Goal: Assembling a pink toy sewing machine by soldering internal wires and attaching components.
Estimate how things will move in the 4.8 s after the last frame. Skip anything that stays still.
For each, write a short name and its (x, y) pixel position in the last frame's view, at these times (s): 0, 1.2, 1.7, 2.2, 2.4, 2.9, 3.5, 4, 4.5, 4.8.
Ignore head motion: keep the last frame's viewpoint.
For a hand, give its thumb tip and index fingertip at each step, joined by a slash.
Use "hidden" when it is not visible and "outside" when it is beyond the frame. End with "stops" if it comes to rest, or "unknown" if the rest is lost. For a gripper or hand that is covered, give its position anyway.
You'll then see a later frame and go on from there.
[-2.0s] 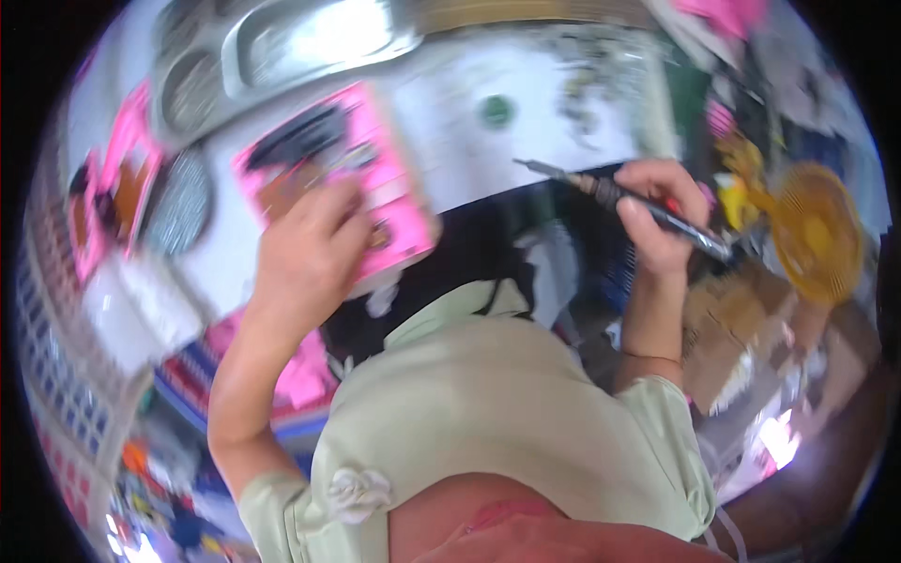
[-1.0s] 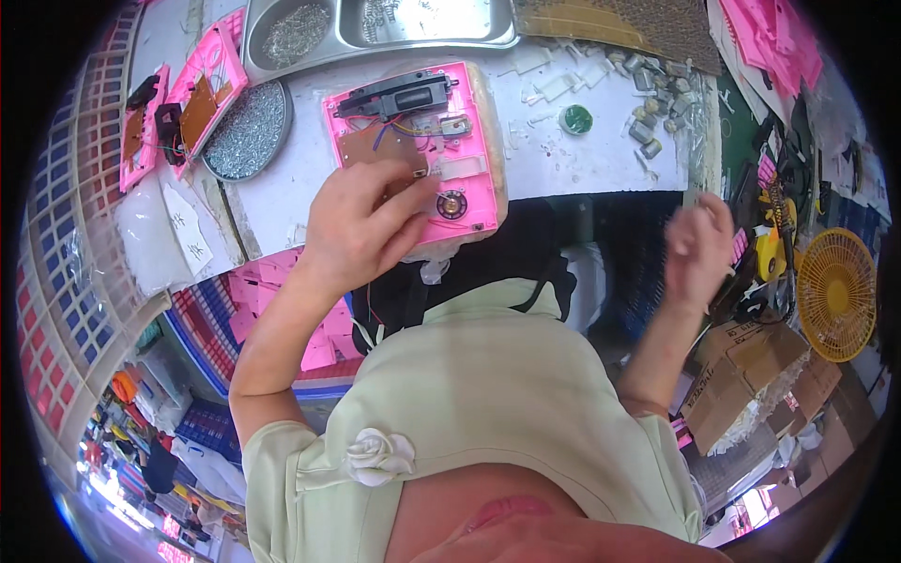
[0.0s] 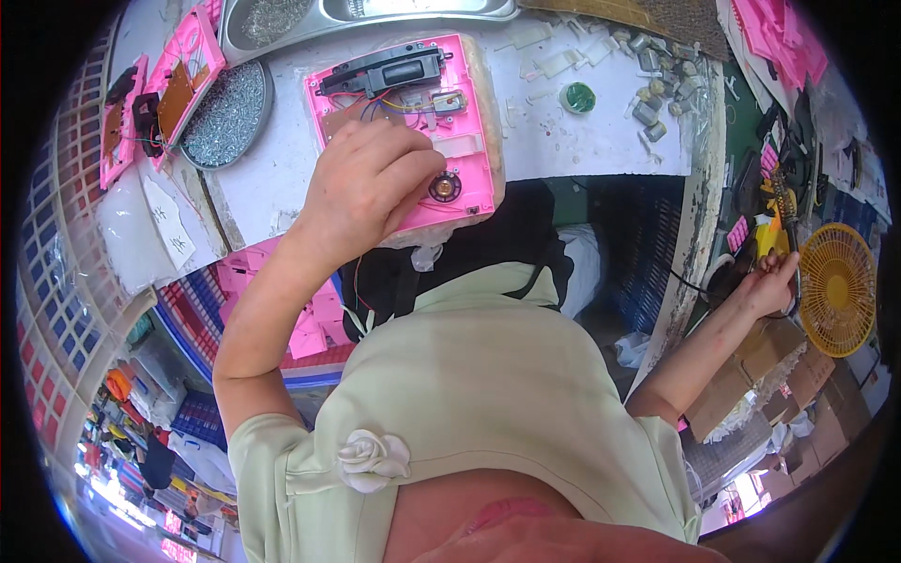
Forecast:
black soldering iron: (790, 234) (561, 218) (565, 218) (570, 223) (568, 223) (577, 223) (567, 221) (601, 224) (793, 329) (794, 264)
left hand: (425, 179)/(437, 161) (425, 182)/(436, 163) (424, 184)/(438, 165) (423, 183)/(436, 164) (426, 182)/(435, 164) (426, 183)/(435, 164) (428, 181)/(435, 164) (424, 182)/(430, 162) (416, 168)/(423, 158) (410, 175)/(417, 159)
right hand: (797, 260)/(789, 257) (556, 230)/(564, 208) (557, 228)/(564, 208) (554, 235)/(562, 213) (551, 235)/(558, 213) (569, 228)/(580, 211) (552, 229)/(558, 211) (601, 234)/(612, 214) (797, 326)/(798, 325) (787, 238)/(792, 240)

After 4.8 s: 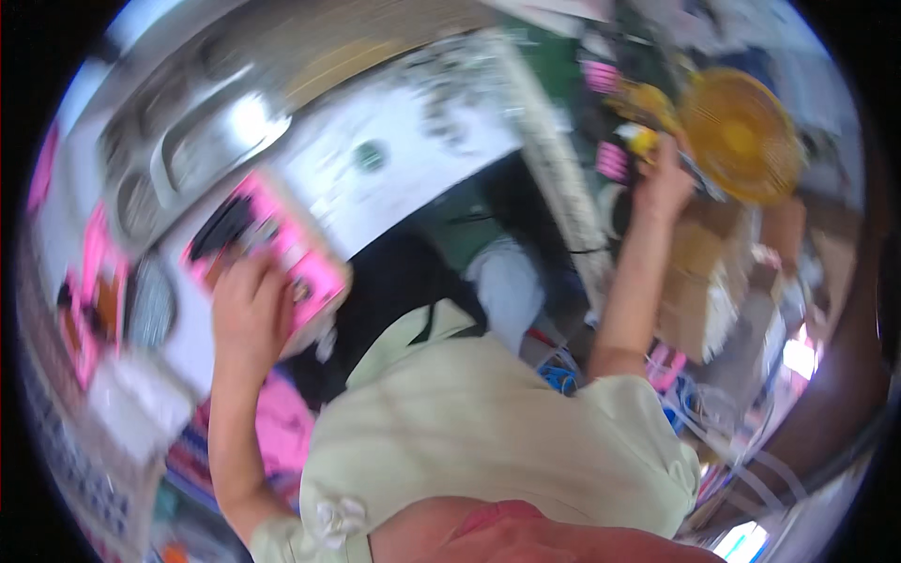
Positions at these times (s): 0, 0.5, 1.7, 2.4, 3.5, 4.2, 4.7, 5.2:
black soldering iron: (679, 152) (645, 132) stops
pink plastic cover panel: hidden hidden hidden hidden hidden outside (127, 283) (145, 285)
left hand: (285, 290)/(280, 276) (279, 307)/(282, 277) (276, 273)/(261, 253) (240, 265)/(216, 244) (274, 251)/(268, 226) (164, 265)/(226, 247) (119, 340)/(136, 295) (154, 336)/(165, 301)
right hand: (661, 135)/(668, 132) (387, 191)/(382, 174) (297, 221)/(299, 207) (300, 218)/(291, 201) outside (566, 28)/(566, 6) (289, 191)/(287, 178) (286, 208)/(281, 177)

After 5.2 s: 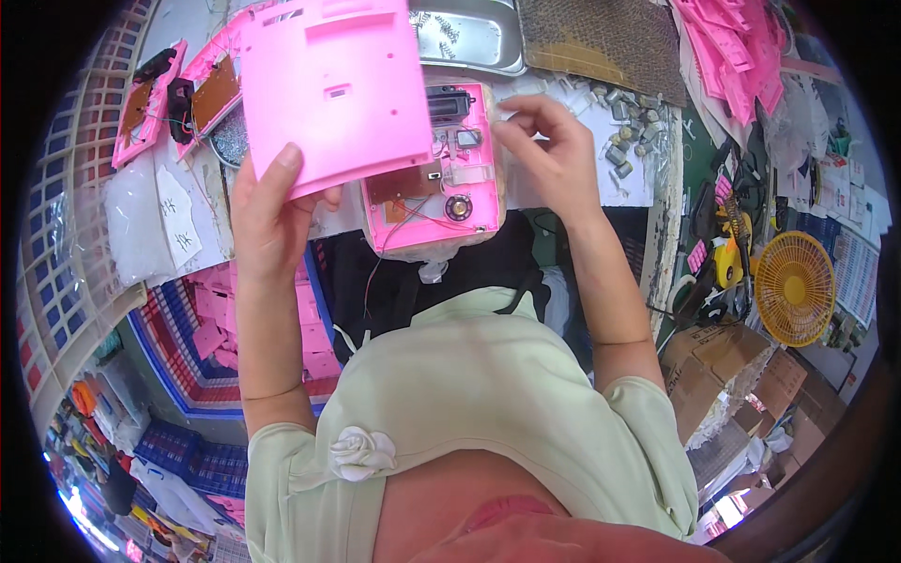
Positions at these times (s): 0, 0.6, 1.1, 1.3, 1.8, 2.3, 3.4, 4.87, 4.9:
pink plastic cover panel: (335, 87) (439, 157) (432, 160) (428, 159) (421, 162) stops
left hand: (286, 146)/(313, 125) (412, 206)/(364, 133) (398, 214)/(358, 155) (397, 210)/(357, 151) (377, 220)/(359, 183) (263, 137)/(253, 139) (332, 163)/(326, 175) (267, 132)/(257, 131) (266, 131)/(257, 131)
right hand: (491, 131)/(493, 104) (490, 193)/(503, 142) (484, 197)/(478, 145) (487, 194)/(479, 144) (473, 204)/(456, 168) (323, 121)/(336, 112) (366, 47)/(367, 45) (415, 48)/(409, 37) (381, 48)/(377, 36)

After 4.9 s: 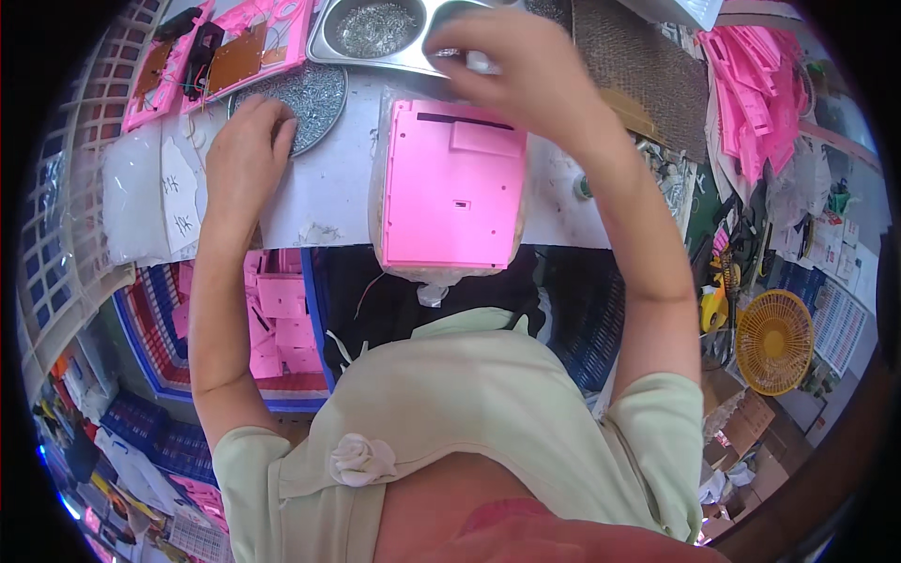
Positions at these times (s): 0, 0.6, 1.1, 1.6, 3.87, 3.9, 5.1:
gray electric screwdriver: hidden hidden hidden hidden (737, 270) (734, 279) (665, 341)
left hand: (292, 120)/(282, 118) (273, 117)/(270, 111) (387, 210)/(380, 204) (493, 238)/(483, 233) (442, 225)/(439, 219) (452, 234)/(449, 228) (476, 226)/(459, 217)
right hand: (440, 61)/(436, 47) (312, 80)/(312, 82) (517, 186)/(515, 167) (495, 199)/(500, 172) (618, 263)/(643, 100) (615, 281)/(644, 126) (555, 328)/(582, 285)

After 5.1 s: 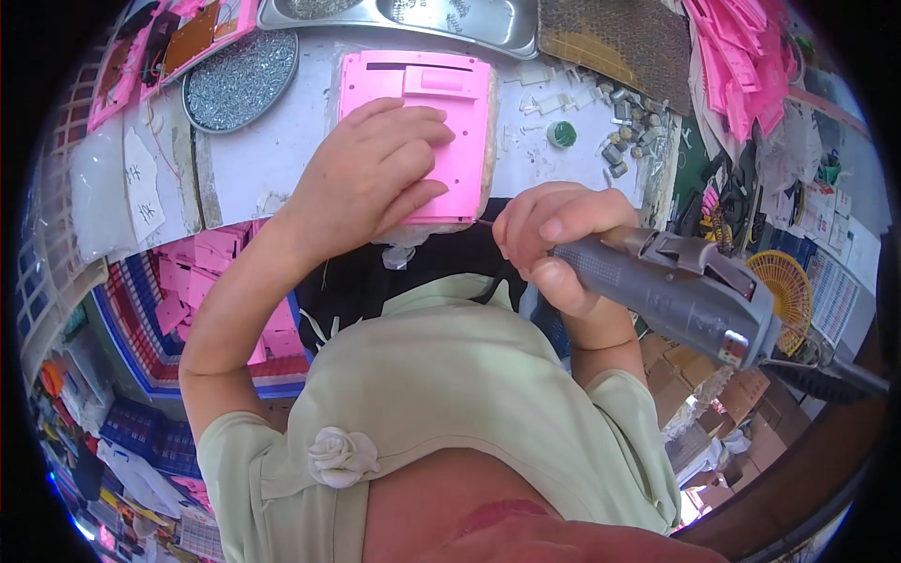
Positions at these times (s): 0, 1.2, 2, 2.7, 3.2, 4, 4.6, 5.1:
gray electric screwdriver: (659, 289) (647, 198) (654, 167) (626, 23) outside outside outside outside
left hand: (437, 177)/(416, 168) (425, 186)/(417, 169) (426, 184)/(413, 173) (426, 191)/(415, 178) (379, 163)/(369, 143) (254, 90)/(248, 89) (280, 98)/(267, 97) (349, 147)/(335, 133)
right hand: (525, 278)/(554, 226) (484, 168)/(514, 152) (489, 163)/(508, 141) (473, 43)/(494, 22) (409, 152)/(395, 46) (325, 21)/(349, 1) (308, 84)/(335, 52) (313, 136)/(307, 43)

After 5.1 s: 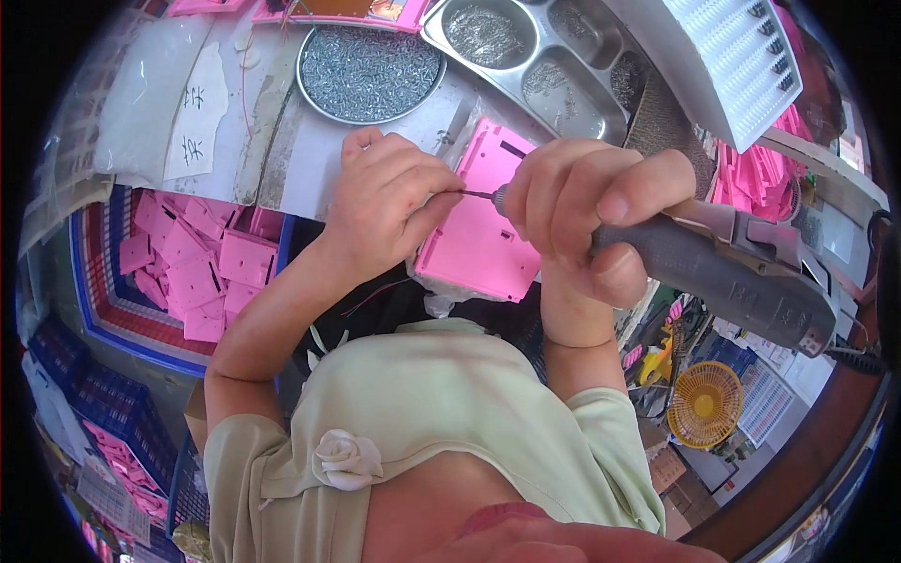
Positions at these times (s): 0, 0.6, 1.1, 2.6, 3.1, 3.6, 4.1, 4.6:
pink plastic cover panel: (487, 214) (487, 214) (487, 214) (487, 214) (487, 214) (487, 214) (342, 162) hidden
gray electric screwdriver: (704, 270) (627, 301) (584, 331) (739, 348) (702, 281) (654, 318) (743, 383) (749, 306)
left hand: (452, 201)/(452, 185) (374, 81)/(366, 73) (397, 118)/(380, 109) (456, 232)/(500, 217) (508, 217)/(532, 200) (511, 218)/(538, 200) (281, 173)/(255, 146) (229, 202)/(217, 191)
right hand: (608, 289)/(617, 208) (469, 282)/(498, 241) (431, 273)/(455, 268) (680, 330)/(707, 280) (629, 233)/(650, 218) (582, 293)/(598, 269) (714, 373)/(736, 332) (706, 305)/(723, 226)

